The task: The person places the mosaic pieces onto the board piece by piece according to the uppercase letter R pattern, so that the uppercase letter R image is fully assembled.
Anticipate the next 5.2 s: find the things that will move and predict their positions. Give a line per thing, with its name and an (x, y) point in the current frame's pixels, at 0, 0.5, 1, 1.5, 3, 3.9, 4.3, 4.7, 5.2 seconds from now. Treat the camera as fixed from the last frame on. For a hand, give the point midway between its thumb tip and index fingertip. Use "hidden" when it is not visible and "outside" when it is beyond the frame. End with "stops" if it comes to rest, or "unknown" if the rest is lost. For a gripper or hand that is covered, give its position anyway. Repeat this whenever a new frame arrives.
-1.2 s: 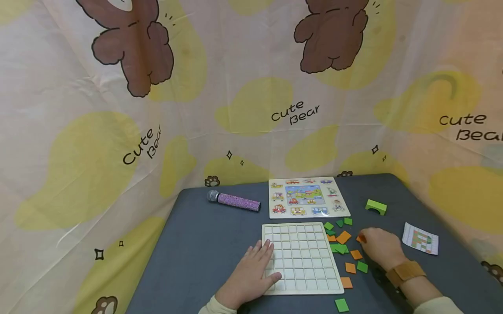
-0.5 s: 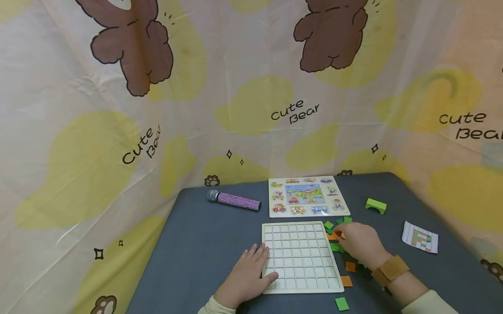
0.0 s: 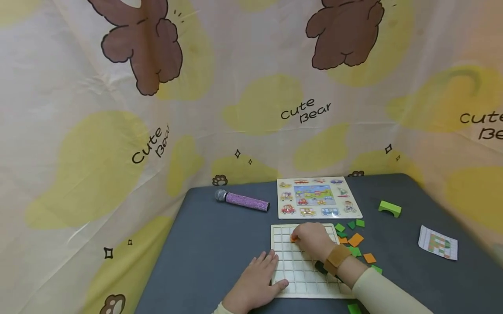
light green square tile: (360, 223) (360, 223) (360, 223) (360, 223) (351, 220) (303, 236) stops
right hand: (292, 242) (291, 241) (293, 240) (293, 241) (338, 228) (302, 240) (332, 223) (358, 231) (351, 240)

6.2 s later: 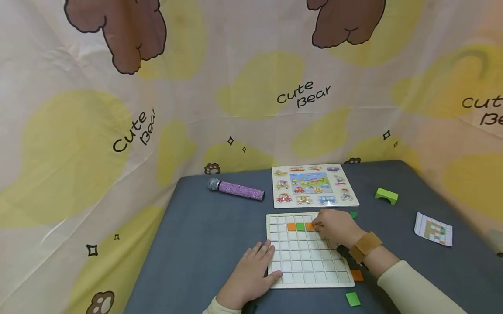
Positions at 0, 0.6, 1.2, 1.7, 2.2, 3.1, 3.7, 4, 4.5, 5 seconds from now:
dark green quarter-circle tile: (339, 223) (339, 223) (338, 224) (318, 226) stops
light green square tile: hidden hidden hidden hidden hidden (346, 221) (346, 221) (341, 217) (309, 226) (291, 234)
right hand: (312, 228) (341, 227) (332, 227) (315, 231) (315, 231) (345, 225) (344, 225) (338, 224) (308, 231) (290, 239)

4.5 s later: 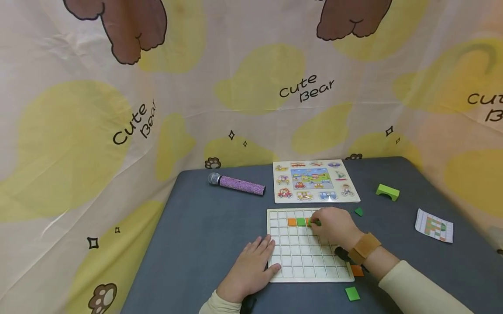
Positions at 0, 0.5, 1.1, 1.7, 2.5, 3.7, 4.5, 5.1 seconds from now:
light green square tile: (310, 222) (292, 230) stops
orange square tile: (340, 222) (340, 222) (340, 222) (340, 222) (339, 221) (294, 238) stops
right hand: (309, 227) (291, 235) (296, 234) (343, 223) (339, 224) (294, 242) (312, 236) (344, 234)

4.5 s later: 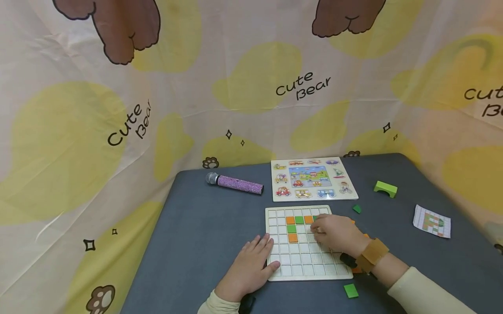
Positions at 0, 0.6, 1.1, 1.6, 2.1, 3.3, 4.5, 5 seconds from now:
light green square tile: hidden hidden (350, 237) (310, 237) (301, 238) stops
orange square tile: (349, 224) (349, 224) (349, 224) (349, 224) (349, 224) (357, 226) (312, 237) (312, 237)
right hand: (311, 234) (342, 232) (344, 239) (308, 241) (299, 241) (352, 230) (311, 242) (340, 234)

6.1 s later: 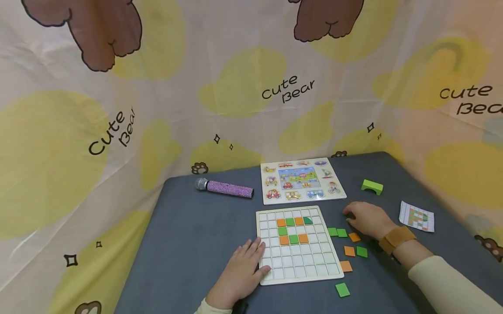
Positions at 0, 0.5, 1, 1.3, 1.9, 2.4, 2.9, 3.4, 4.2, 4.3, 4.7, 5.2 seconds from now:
dark green quarter-circle tile: (347, 214) (319, 236) (311, 237) stops
light green square tile: (332, 232) (332, 232) (332, 232) (332, 232) (332, 232) (328, 225) (309, 229) stops
light green square tile: (362, 251) (362, 251) (362, 251) (362, 251) (362, 251) (362, 251) (362, 251) (362, 251) (362, 251) (362, 252) (362, 255) (337, 248)
right hand: (342, 220) (316, 242) (308, 244) (308, 243) (326, 227) (324, 230) (311, 234) (310, 234) (358, 251) (358, 257) (361, 264) (334, 256)

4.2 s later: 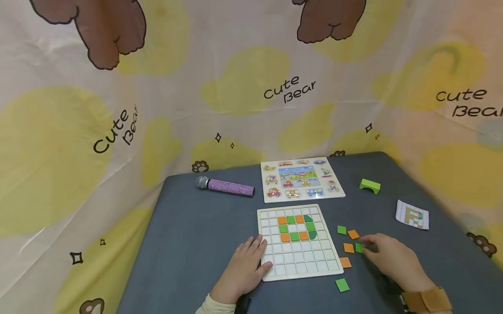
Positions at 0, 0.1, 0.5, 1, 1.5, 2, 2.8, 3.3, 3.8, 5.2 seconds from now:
light green square tile: (359, 248) (360, 248) (361, 251) (337, 245) (286, 246) stops
orange square tile: (349, 248) (349, 248) (349, 248) (349, 248) (349, 248) (346, 246) (341, 244) (298, 245) stops
orange square tile: (354, 235) (354, 235) (354, 235) (354, 235) (354, 235) (354, 235) (354, 235) (354, 235) (354, 235) (338, 233)
right hand: (357, 248) (356, 254) (360, 261) (334, 252) (287, 252) (304, 247) (337, 250) (296, 250) (296, 252) (336, 238)

